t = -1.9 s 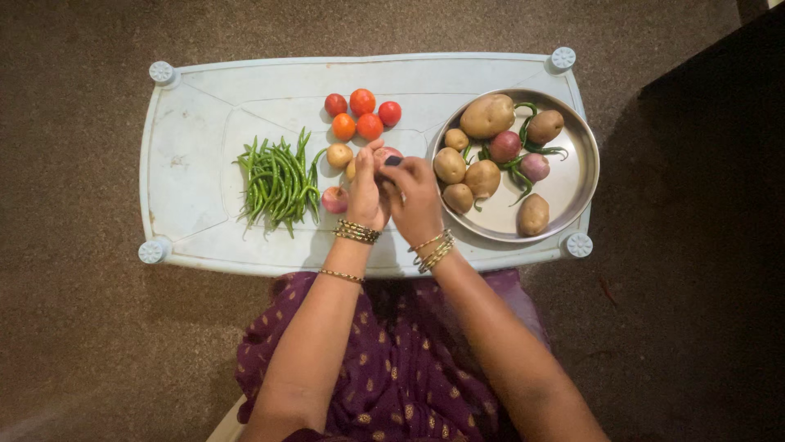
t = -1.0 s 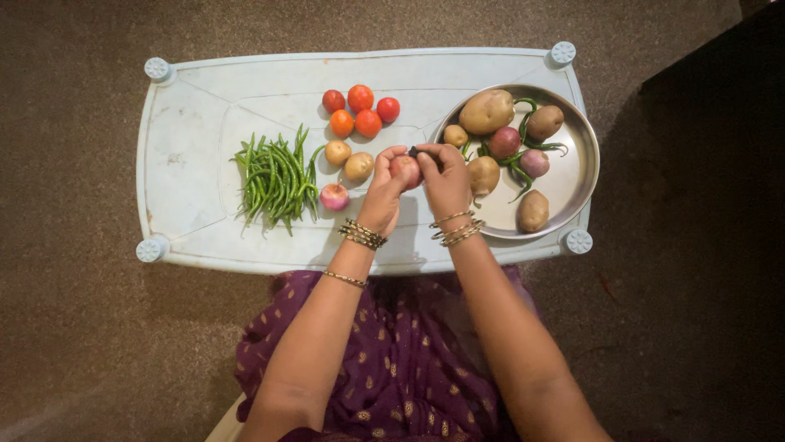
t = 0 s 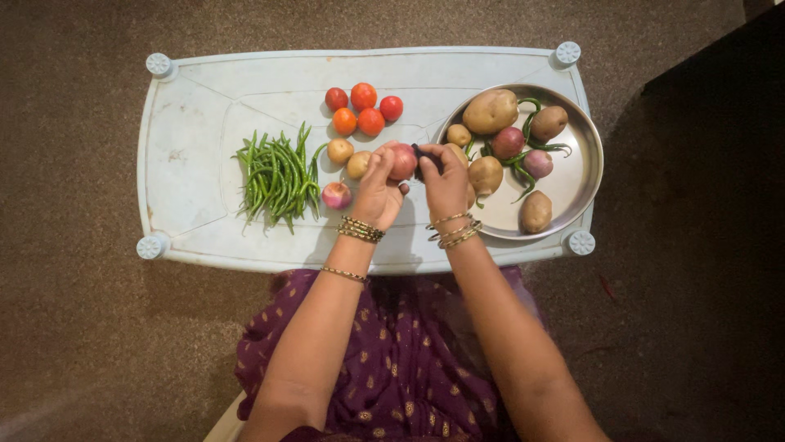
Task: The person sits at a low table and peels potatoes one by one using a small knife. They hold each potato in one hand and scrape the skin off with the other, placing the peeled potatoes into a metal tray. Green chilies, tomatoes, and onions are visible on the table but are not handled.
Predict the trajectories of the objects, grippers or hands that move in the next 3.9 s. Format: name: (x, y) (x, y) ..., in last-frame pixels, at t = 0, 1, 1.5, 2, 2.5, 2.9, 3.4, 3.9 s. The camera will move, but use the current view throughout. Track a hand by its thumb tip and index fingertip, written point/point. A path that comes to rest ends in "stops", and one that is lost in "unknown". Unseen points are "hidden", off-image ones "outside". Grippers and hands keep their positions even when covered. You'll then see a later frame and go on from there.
small black cloth: (418, 161) (419, 158) (402, 169) (413, 167) (403, 169) (424, 165) (398, 159) (421, 166)
left hand: (384, 150)/(394, 141) (408, 165)/(399, 145) (370, 148)/(380, 138) (379, 154)/(388, 145) (376, 147)/(384, 135) (402, 162)/(408, 149) (369, 148)/(392, 142) (393, 154)/(403, 143)
right hand: (421, 159)/(419, 150) (428, 150)/(416, 148) (406, 175)/(406, 172) (417, 164)/(417, 151) (409, 169)/(408, 158) (430, 160)/(425, 153) (391, 181)/(386, 167) (427, 157)/(420, 150)

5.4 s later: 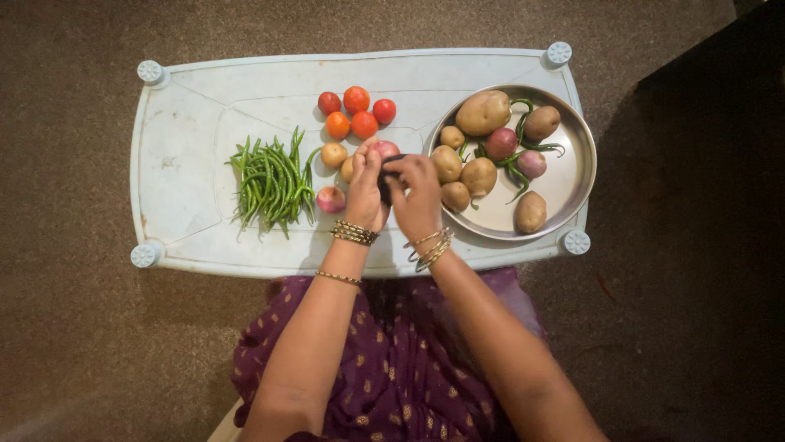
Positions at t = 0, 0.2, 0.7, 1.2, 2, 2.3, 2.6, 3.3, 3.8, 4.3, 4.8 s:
large reddish onion: (383, 157) (382, 156) (402, 167) (386, 160) (405, 174) (385, 164) (380, 157) (385, 161) (403, 170) (386, 165) (400, 172)
small black cloth: (388, 176) (385, 177) (420, 166) (387, 163) (417, 157) (398, 158) (395, 165) (400, 156) (420, 176) (393, 159) (408, 167)
left hand: (369, 153)/(377, 141) (367, 149)/(374, 138) (395, 161)/(396, 147) (358, 152)/(384, 145) (408, 170)/(403, 155) (377, 156)/(383, 150) (363, 150)/(374, 143) (378, 154)/(382, 143) (391, 162)/(399, 152) (367, 156)/(385, 149) (388, 158)/(398, 152)
right hand: (390, 180)/(390, 169) (388, 180)/(388, 169) (423, 159)/(418, 152) (383, 184)/(378, 170) (424, 158)/(420, 153) (395, 173)/(398, 168) (394, 178)/(397, 176) (400, 173)/(398, 161) (423, 159)/(415, 152) (388, 181)/(384, 172) (410, 164)/(407, 154)

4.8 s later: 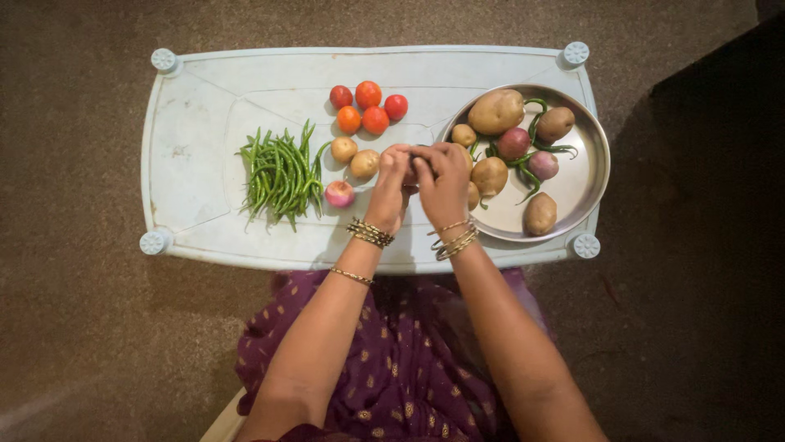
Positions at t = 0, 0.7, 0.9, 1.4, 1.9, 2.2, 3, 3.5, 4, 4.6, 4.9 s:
large reddish onion: (408, 169) (399, 155) (392, 154) (415, 169) (393, 158) (393, 158) (392, 160) (405, 166) (406, 165) (407, 164) (400, 162)
small black cloth: (417, 165) (410, 155) (403, 165) (430, 187) (400, 158) (401, 169) (398, 160) (417, 174) (410, 167) (424, 172) (418, 171)
left hand: (397, 155)/(407, 149) (387, 150)/(392, 142) (376, 147)/(382, 140) (411, 165)/(413, 146) (376, 150)/(387, 138) (380, 151)/(396, 144) (372, 150)/(389, 143) (405, 161)/(405, 149) (392, 154)/(399, 146) (387, 155)/(399, 144) (386, 154)/(392, 142)
right hand: (419, 162)/(416, 151) (402, 171)/(407, 165) (398, 179)/(400, 173) (431, 160)/(426, 152) (394, 181)/(391, 163) (405, 171)/(401, 156) (392, 182)/(389, 169) (420, 161)/(415, 150) (408, 165)/(411, 157) (428, 165)/(427, 151) (424, 163)/(421, 149)

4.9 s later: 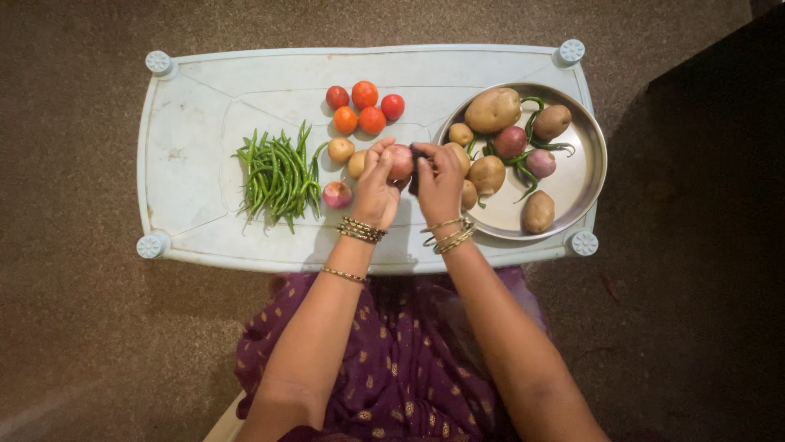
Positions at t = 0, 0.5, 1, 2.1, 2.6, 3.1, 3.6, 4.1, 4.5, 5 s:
large reddish onion: (397, 161) (401, 165) (405, 169) (392, 160) (391, 156) (418, 178) (416, 176) (413, 173) (392, 161) (390, 158)
small black cloth: (415, 169) (401, 154) (420, 159) (413, 168) (401, 156) (431, 168) (401, 163) (428, 165) (405, 166) (408, 182)
left hand: (383, 152)/(389, 141) (370, 149)/(391, 142) (402, 157)/(402, 146) (378, 151)/(386, 139) (375, 151)/(384, 141) (413, 168)/(416, 157) (382, 155)/(400, 151) (414, 174)/(404, 152) (374, 153)/(386, 155) (376, 151)/(383, 148)
right hand: (421, 161)/(418, 148) (397, 171)/(394, 157) (422, 156)/(423, 149) (413, 163)/(413, 152) (400, 171)/(398, 160) (441, 148)/(425, 147) (398, 171)/(405, 148) (439, 153)/(431, 154) (409, 165)/(415, 160) (410, 173)/(412, 165)

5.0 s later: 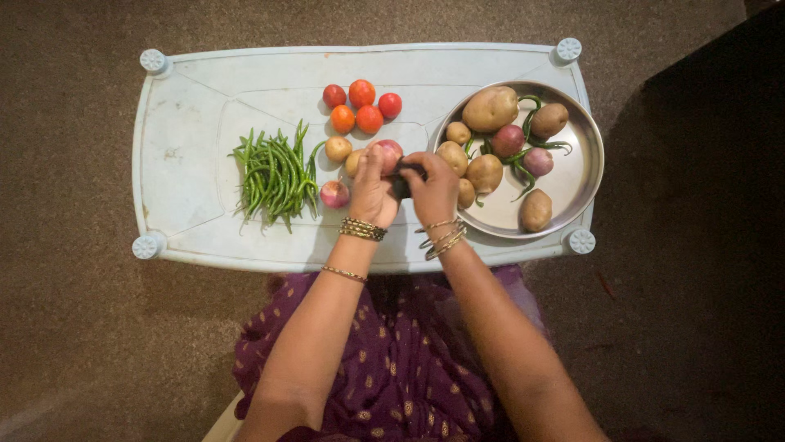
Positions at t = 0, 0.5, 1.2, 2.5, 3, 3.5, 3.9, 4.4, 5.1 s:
large reddish onion: (385, 157) (392, 159) (405, 173) (400, 162) (382, 161) (419, 175) (408, 185) (340, 194) (288, 252)
small black cloth: (404, 180) (402, 174) (413, 170) (420, 173) (385, 164) (441, 185) (460, 184) (405, 189) (534, 167)
left hand: (371, 150)/(379, 147) (385, 153)/(388, 142) (398, 155)/(406, 153) (390, 158)/(394, 145) (358, 151)/(389, 151) (419, 168)/(414, 157) (419, 198)/(425, 184) (356, 199)/(356, 186) (448, 196)/(445, 162)
right hand: (406, 172)/(408, 164) (409, 169)/(408, 160) (422, 159)/(417, 154) (424, 166)/(422, 155) (383, 188)/(377, 174) (444, 173)/(445, 175) (466, 173)/(463, 169) (409, 178)/(404, 169) (543, 164)/(556, 151)

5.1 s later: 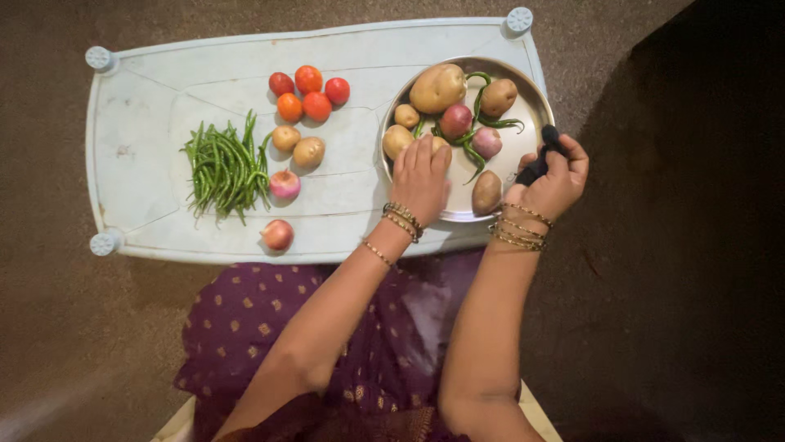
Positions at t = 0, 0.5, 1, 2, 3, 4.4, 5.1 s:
large reddish onion: (277, 235) (292, 225) (329, 203) (331, 202) (331, 202) hidden hidden
small black cloth: (541, 156) (543, 160) (565, 165) (568, 166) (591, 174) (522, 175) hidden
round brown potato: (498, 97) (498, 97) (498, 97) (498, 97) (498, 97) (378, 178) (393, 188)
dark red onion: (455, 120) (455, 120) (455, 120) (520, 148) (508, 144) (498, 188) hidden
left hand: (447, 183)/(445, 146) (341, 234)/(326, 202) (343, 212)/(345, 196) (508, 169)/(527, 148) (508, 165)/(510, 131) (363, 179)/(361, 161) (388, 181)/(386, 165)
right hand: (551, 153)/(566, 139) (548, 156)/(565, 143) (570, 162)/(586, 146) (565, 165)/(572, 156) (588, 175)/(591, 155) (532, 174)/(520, 157) (503, 158)/(498, 152)

